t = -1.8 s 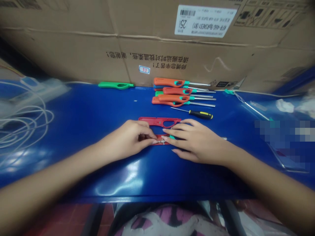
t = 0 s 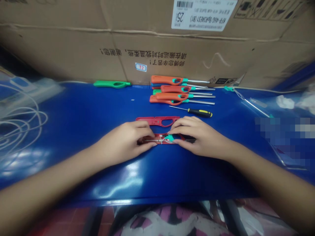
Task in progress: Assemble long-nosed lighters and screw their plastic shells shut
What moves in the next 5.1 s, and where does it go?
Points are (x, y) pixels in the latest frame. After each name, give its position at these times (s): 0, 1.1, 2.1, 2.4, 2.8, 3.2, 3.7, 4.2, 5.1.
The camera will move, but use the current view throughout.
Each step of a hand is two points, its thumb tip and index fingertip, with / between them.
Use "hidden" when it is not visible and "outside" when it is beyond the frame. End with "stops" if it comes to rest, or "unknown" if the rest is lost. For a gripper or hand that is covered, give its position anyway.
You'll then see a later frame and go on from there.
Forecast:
red plastic shell half: (157, 121) (157, 121) (157, 121) (157, 121) (157, 121) (157, 121) (157, 121) (158, 125) (163, 136)
left hand: (155, 144)/(156, 141) (158, 145)/(168, 143) (157, 144)/(170, 142) (157, 143)/(161, 140) (154, 143)/(156, 140) (152, 142)/(157, 142) (151, 133)/(153, 131) (146, 123)/(150, 124) (153, 145)/(155, 134)
right hand: (176, 141)/(169, 136) (179, 140)/(168, 138) (179, 142)/(169, 136) (180, 139)/(171, 134) (178, 148)/(163, 136) (174, 151)/(160, 138) (180, 133)/(167, 126) (180, 125)/(175, 113) (175, 143)/(171, 133)

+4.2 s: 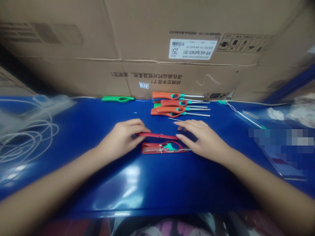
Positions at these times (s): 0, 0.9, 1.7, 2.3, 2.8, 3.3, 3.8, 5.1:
red long-nosed lighter body: (166, 148) (167, 149) (166, 149) (165, 148) (165, 146) (165, 145) (168, 139) (168, 145)
red plastic shell half: (159, 136) (163, 146) (162, 147) (161, 146) (162, 143) (162, 142) (165, 138) (165, 143)
left hand: (148, 134)/(151, 135) (154, 154)/(156, 145) (151, 153)/(154, 145) (148, 153)/(151, 147) (155, 148)/(152, 146) (156, 150)/(156, 147) (153, 149)/(158, 141) (163, 156)/(166, 142)
right hand: (178, 136)/(174, 125) (174, 152)/(171, 143) (172, 154)/(168, 143) (174, 152)/(168, 142) (176, 148)/(172, 144) (179, 144)/(175, 142) (182, 140)/(177, 138) (177, 150)/(170, 140)

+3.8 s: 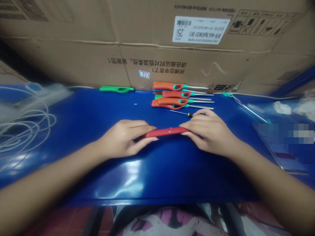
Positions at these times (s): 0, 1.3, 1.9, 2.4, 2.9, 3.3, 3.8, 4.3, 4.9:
red long-nosed lighter body: (170, 132) (170, 138) (170, 139) (166, 136) (163, 125) (161, 134) (162, 135) (163, 131) (165, 133)
red plastic shell half: (167, 130) (166, 136) (167, 140) (163, 137) (160, 126) (158, 134) (159, 135) (161, 132) hidden
left hand: (154, 141)/(159, 133) (164, 149)/(167, 135) (160, 149)/(163, 140) (157, 142)/(163, 135) (152, 131)/(156, 126) (158, 141)/(157, 138) (161, 142)/(153, 148) (158, 138)/(164, 130) (159, 143)/(154, 139)
right hand: (184, 132)/(179, 131) (179, 142)/(172, 132) (181, 141)/(176, 136) (180, 138)/(179, 135) (190, 126)/(190, 124) (181, 134)/(178, 133) (183, 138)/(180, 137) (184, 131)/(182, 129) (186, 133)/(183, 129)

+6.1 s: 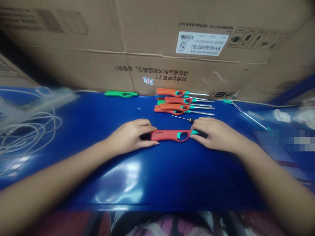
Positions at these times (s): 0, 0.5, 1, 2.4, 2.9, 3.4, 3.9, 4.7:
black and yellow screwdriver: (192, 121) (195, 121) (194, 122) (187, 126) (183, 129) (181, 130) (181, 130) (179, 132)
tiny metal screw: hidden hidden hidden hidden (136, 120) hidden hidden (144, 127)
left hand: (157, 143)/(158, 132) (152, 128)/(150, 121) (140, 116)/(138, 111) (138, 115)/(136, 115) (137, 112)/(134, 112) (137, 122)/(139, 120) (137, 122)/(140, 118) (143, 128)/(141, 130)
right hand: (191, 135)/(194, 135) (198, 124)/(199, 120) (198, 126)/(199, 124) (192, 129)/(192, 127) (187, 133)/(188, 131) (187, 135)/(187, 131) (187, 136)/(187, 132) (185, 137)/(185, 134)

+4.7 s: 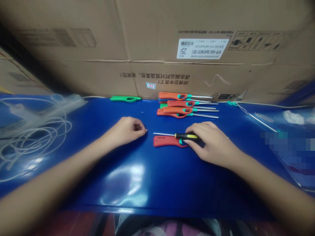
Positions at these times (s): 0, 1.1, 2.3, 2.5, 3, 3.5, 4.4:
black and yellow screwdriver: (181, 136) (181, 135) (186, 131) (186, 130) (188, 130) (186, 132) (185, 134)
tiny metal screw: (147, 130) (152, 131) (157, 130) (157, 130) (157, 131) (156, 133) hidden
left hand: (146, 131)/(144, 133) (156, 128)/(150, 133) (160, 135)/(159, 132) (159, 133)/(158, 133) (158, 134)/(157, 135) (155, 135)/(156, 135) (154, 136)/(154, 136)
right hand: (187, 141)/(187, 137) (187, 140)/(187, 136) (193, 132)/(192, 131) (193, 131)/(193, 130) (194, 130)/(194, 130) (194, 132)/(193, 132) (192, 135)/(191, 134)

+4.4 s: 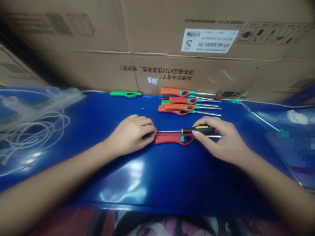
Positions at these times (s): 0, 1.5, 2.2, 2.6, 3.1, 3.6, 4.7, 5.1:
red long-nosed lighter body: (177, 138) (177, 138) (177, 138) (177, 138) (177, 138) (177, 138) (192, 150) (190, 150)
black and yellow screwdriver: (188, 131) (187, 132) (188, 132) (192, 134) (192, 141) (193, 145) (200, 134) (196, 134)
left hand: (155, 133)/(155, 133) (155, 134)/(156, 134) (157, 135)/(156, 136) (160, 140)/(156, 140) (165, 160)/(162, 162) (172, 162)/(170, 165) (178, 165)/(180, 149) (179, 164)/(181, 148)
right hand: (195, 132)/(195, 131) (195, 133)/(195, 132) (196, 134)/(196, 132) (193, 139)/(201, 119) (197, 149)/(209, 118) (193, 154)/(188, 122) (195, 141)/(214, 109) (190, 143)/(208, 112)

